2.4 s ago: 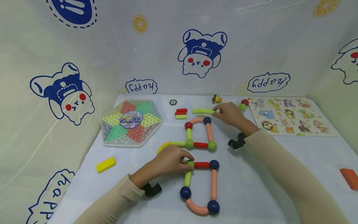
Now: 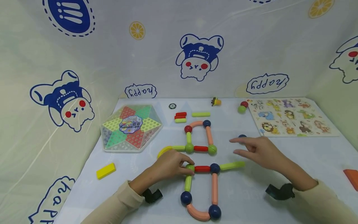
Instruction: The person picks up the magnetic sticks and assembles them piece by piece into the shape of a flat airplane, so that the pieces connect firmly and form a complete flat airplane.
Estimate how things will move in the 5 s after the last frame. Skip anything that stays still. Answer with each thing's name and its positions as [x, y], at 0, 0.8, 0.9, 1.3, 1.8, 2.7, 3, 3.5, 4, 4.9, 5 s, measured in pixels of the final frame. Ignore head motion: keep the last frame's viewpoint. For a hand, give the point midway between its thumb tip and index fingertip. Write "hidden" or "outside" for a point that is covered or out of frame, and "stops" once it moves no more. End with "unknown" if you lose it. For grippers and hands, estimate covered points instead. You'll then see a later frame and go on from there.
long light-green magnetic stick: [201, 114] [200, 114] [200, 114] [202, 114] [226, 128] [228, 153] stops
dark blue magnetic ball: [242, 138] [242, 138] [242, 138] [242, 138] [242, 138] [242, 138] [242, 138] [242, 138] [241, 140] [246, 157] [247, 158]
right hand: [232, 148] [205, 114] [205, 115] [207, 116] [232, 132] [235, 156] [235, 156] [245, 137] [242, 141] [247, 158] [247, 158]

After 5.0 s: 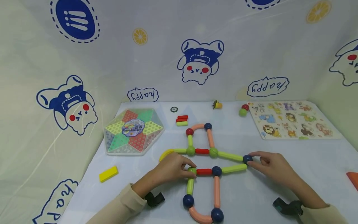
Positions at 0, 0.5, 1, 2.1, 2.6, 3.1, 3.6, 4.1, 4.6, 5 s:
left hand: [195, 175] [195, 175] [195, 174] [223, 171] [227, 172] [227, 171] [210, 157] [165, 160] [172, 175] [173, 176]
right hand: [248, 161] [247, 164] [245, 159] [246, 161] [248, 160] [248, 160] [248, 160] [242, 161] [239, 165] [238, 167]

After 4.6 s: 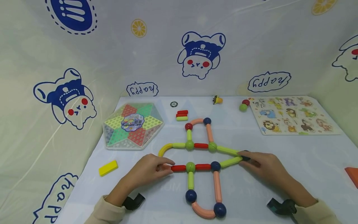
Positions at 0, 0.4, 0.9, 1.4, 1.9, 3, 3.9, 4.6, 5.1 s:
short light-green magnetic stick: [182, 118] [182, 118] [182, 118] [182, 118] [182, 118] [182, 118] [182, 118] [189, 112] [244, 133]
left hand: [172, 170] [173, 171] [172, 171] [181, 167] [225, 167] [213, 164] [199, 169] stops
right hand: [239, 161] [238, 162] [239, 161] [247, 156] [248, 156] [248, 153] [184, 118] [191, 115] [245, 135]

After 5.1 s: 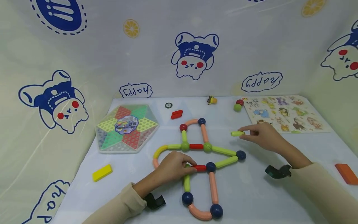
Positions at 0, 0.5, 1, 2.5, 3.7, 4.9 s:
short light-green magnetic stick: [238, 133] [252, 150] [253, 153] [251, 149] stops
short red magnetic stick: [176, 116] [176, 116] [176, 116] [176, 116] [180, 114] [254, 159]
right hand: [239, 135] [256, 152] [256, 154] [222, 130] [182, 116] [256, 164]

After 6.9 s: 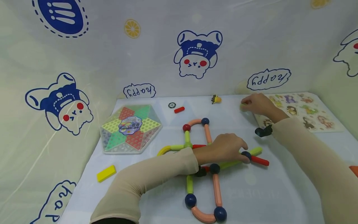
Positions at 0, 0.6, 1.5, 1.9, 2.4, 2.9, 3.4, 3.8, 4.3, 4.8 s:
light-green magnetic ball: [243, 108] [246, 111] [266, 148] stops
red magnetic ball: [245, 102] [245, 102] [245, 102] [245, 102] [245, 102] [244, 102] [243, 103] [250, 112] [280, 150] [275, 167]
right hand: [242, 106] [247, 112] [270, 147] [266, 148] [264, 125] [246, 101] [243, 104] [251, 113] [283, 152] [278, 169]

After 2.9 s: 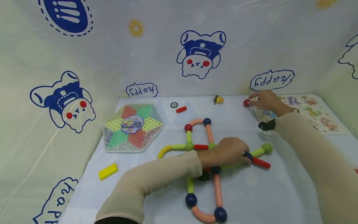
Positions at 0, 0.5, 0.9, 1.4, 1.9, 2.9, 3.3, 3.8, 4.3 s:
red magnetic ball: [247, 103] [245, 104] [253, 113] [282, 152] [277, 169] stops
left hand: [249, 163] [250, 163] [249, 163] [249, 163] [250, 162] [212, 168] [200, 172] stops
right hand: [249, 102] [246, 105] [254, 114] [285, 154] [280, 171] [271, 154] [208, 115] [182, 109] [186, 112]

